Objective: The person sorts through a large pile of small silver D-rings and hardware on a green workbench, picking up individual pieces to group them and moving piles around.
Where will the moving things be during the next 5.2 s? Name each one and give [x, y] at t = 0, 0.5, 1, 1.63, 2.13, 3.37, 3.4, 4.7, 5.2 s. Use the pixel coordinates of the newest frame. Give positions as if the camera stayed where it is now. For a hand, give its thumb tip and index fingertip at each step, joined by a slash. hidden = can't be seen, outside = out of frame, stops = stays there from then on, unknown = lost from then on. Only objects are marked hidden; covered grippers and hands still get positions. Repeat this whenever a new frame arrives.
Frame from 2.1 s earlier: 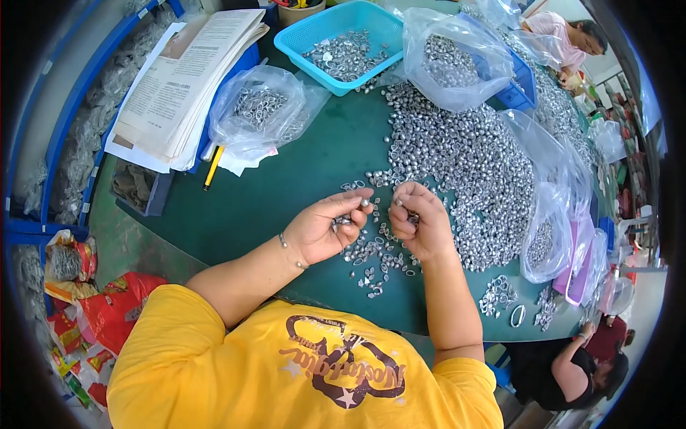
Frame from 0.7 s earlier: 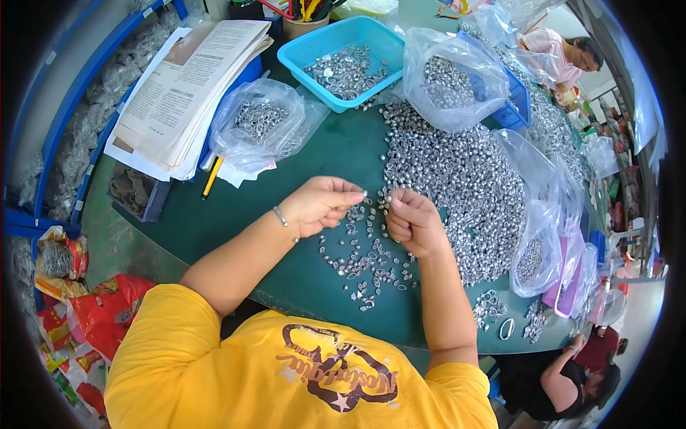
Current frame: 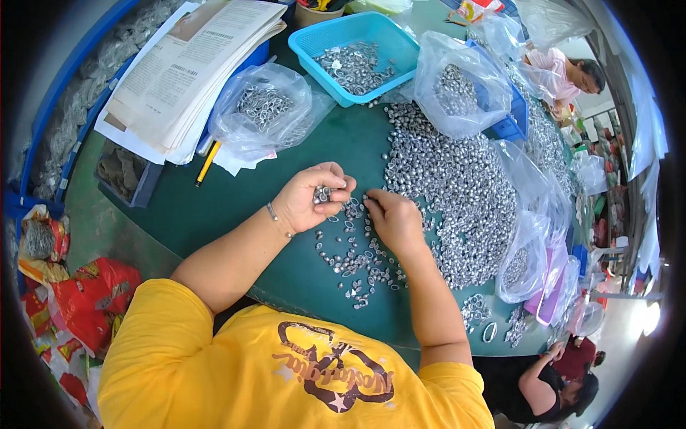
handful of silver teardrop pieces: [322, 195] [342, 192] [360, 189] [339, 206] [338, 211] [342, 204] [344, 202] [344, 211] [345, 205]
handful of silver teardrop pieces: hidden hidden [412, 238] [417, 233] [421, 230] [431, 224] [434, 223] hidden [406, 191]
left hand: [339, 179]/[337, 180] [366, 199]/[369, 195] [382, 201]/[377, 203] [362, 186]/[369, 187] [362, 195]/[371, 191] [357, 185]/[369, 185] [355, 182]/[368, 184] [367, 195]/[376, 192] [361, 182]/[363, 188]
right hand: [368, 202]/[373, 191] [378, 211]/[379, 205] [411, 217]/[405, 218] [376, 199]/[382, 198] [422, 207]/[418, 209] [432, 200]/[429, 208] [438, 201]/[434, 207] [399, 186]/[398, 183] [389, 181]/[387, 186]

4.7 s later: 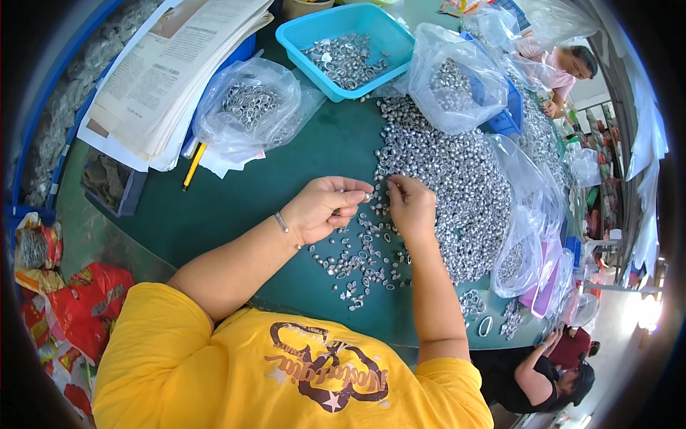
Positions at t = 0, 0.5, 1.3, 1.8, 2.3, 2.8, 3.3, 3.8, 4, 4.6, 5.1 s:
handful of silver teardrop pieces: [337, 211] [338, 205] [341, 211] [343, 215] [341, 228] [338, 242] [341, 246] [344, 248] [344, 249] hidden hidden
handful of silver teardrop pieces: hidden [399, 188] [400, 229] [388, 242] [390, 242] [391, 242] [392, 251] [395, 249] [395, 250] [425, 211] [446, 180]
left hand: [360, 194]/[369, 190] [354, 181]/[355, 186] [363, 198]/[370, 199] [366, 220]/[371, 216] [362, 212]/[362, 217] [361, 214]/[367, 215] [362, 218]/[367, 220] [368, 221]/[373, 217] [369, 223]/[372, 219] [382, 224]/[386, 219] [385, 227]/[397, 204]
right hand: [392, 182]/[392, 179] [382, 177]/[380, 183] [389, 204]/[382, 210] [382, 214]/[378, 226] [373, 226]/[377, 216] [372, 225]/[375, 218] [375, 232]/[382, 223] [376, 229]/[386, 228] [376, 229]/[385, 227] [391, 217]/[379, 209] [458, 157]/[455, 159]

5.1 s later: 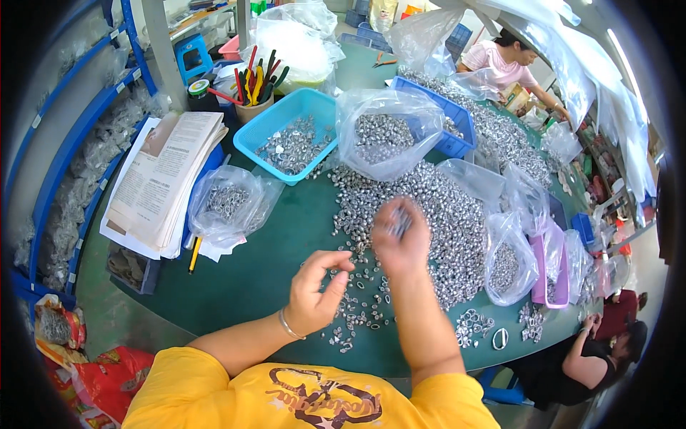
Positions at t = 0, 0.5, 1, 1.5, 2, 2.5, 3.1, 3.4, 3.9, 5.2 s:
handful of silver oval rings: hidden hidden hidden hidden hidden hidden hidden [350, 290] [323, 295] [306, 312]
left hand: [343, 275]/[346, 254] [272, 272]/[273, 262] [349, 278]/[351, 274] [331, 285]/[334, 277] [343, 287]/[346, 285] [381, 278]/[383, 275] [368, 277]/[372, 277] [360, 277]/[362, 281] [342, 304]/[344, 302] [325, 317]/[323, 316]
right hand: [405, 199]/[402, 202] [403, 215]/[400, 213] [371, 282]/[372, 280] [382, 328]/[385, 323] [402, 300]/[401, 300] [414, 280]/[412, 277] [413, 311]/[415, 310] [418, 316]/[418, 315] [423, 336]/[428, 336] [342, 332]/[341, 328]

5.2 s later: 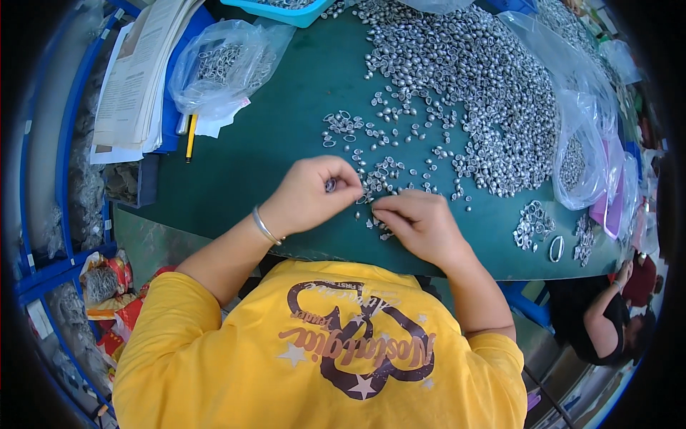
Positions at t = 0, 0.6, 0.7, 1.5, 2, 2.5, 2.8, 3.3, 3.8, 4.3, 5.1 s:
handful of silver oval rings: [331, 186] [324, 158] [323, 153] [315, 121] hidden hidden hidden [302, 124] hidden hidden hidden
left hand: [357, 192]/[354, 189] [325, 148]/[324, 142] [328, 146]/[325, 142] [330, 124]/[323, 121] [342, 128]/[336, 121] [343, 138]/[340, 132] [342, 140]/[337, 135] [329, 129]/[329, 124] [339, 140]/[340, 136] [349, 139]/[352, 131] [337, 140]/[335, 133]
right hand: [381, 212]/[378, 206] [415, 160]/[415, 161] [399, 145]/[394, 138] [354, 142]/[355, 138] [348, 159]/[358, 153] [364, 165]/[368, 161] [367, 129]/[370, 123] [360, 99]/[367, 101] [353, 108]/[354, 102] [359, 115]/[355, 111] [364, 116]/[366, 115]

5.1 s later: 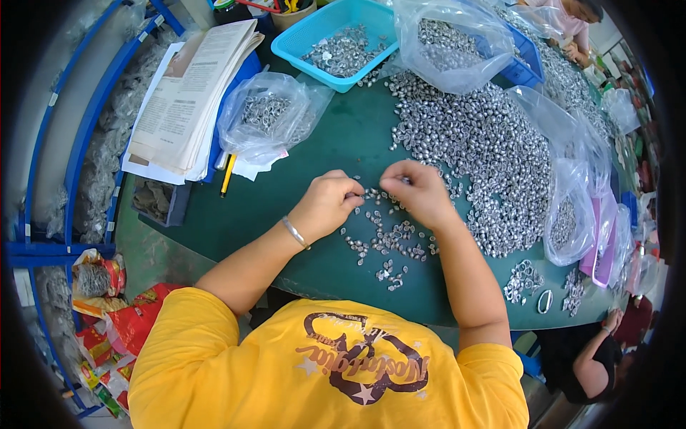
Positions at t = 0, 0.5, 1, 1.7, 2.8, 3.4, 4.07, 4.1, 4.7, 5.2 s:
left hand: [359, 200]/[358, 194] [373, 197]/[381, 202] [359, 184]/[391, 182] [352, 175]/[388, 166] [267, 84]/[261, 84] [374, 274]/[377, 268] [387, 282]/[391, 278] [387, 283]/[391, 279] [360, 258]/[361, 254] [352, 239]/[353, 237]
right hand: [385, 182]/[387, 182] [457, 188]/[444, 185] [430, 209]/[425, 203] [413, 225]/[412, 221] [449, 256]/[449, 253] [406, 286]/[411, 280] [503, 293]/[506, 289] [503, 293]/[507, 289] [392, 285]/[389, 273] [394, 284]/[391, 268]

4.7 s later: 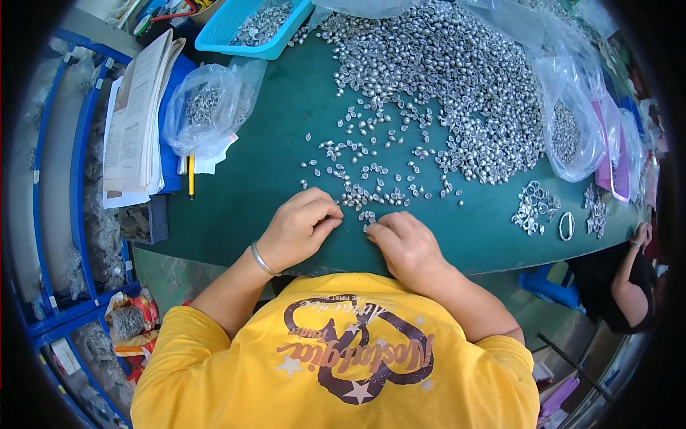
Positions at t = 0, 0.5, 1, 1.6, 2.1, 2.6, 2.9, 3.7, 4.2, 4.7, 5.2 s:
left hand: [338, 221]/[337, 216] [323, 203]/[322, 200] [328, 205]/[327, 200] [348, 209]/[355, 200] [431, 199]/[437, 196] [438, 187]/[441, 184] [434, 184]/[439, 182] [440, 187]/[439, 182] [424, 149]/[428, 150] [439, 180]/[437, 172] [431, 162]/[433, 156]
right hand: [382, 243]/[374, 229] [384, 240]/[375, 223] [388, 256]/[379, 236] [477, 220]/[475, 201] [458, 198]/[460, 191] [463, 195]/[465, 189] [472, 199]/[465, 195] [488, 189]/[481, 189] [479, 184]/[475, 190] [462, 185]/[457, 181] [490, 168]/[487, 170]

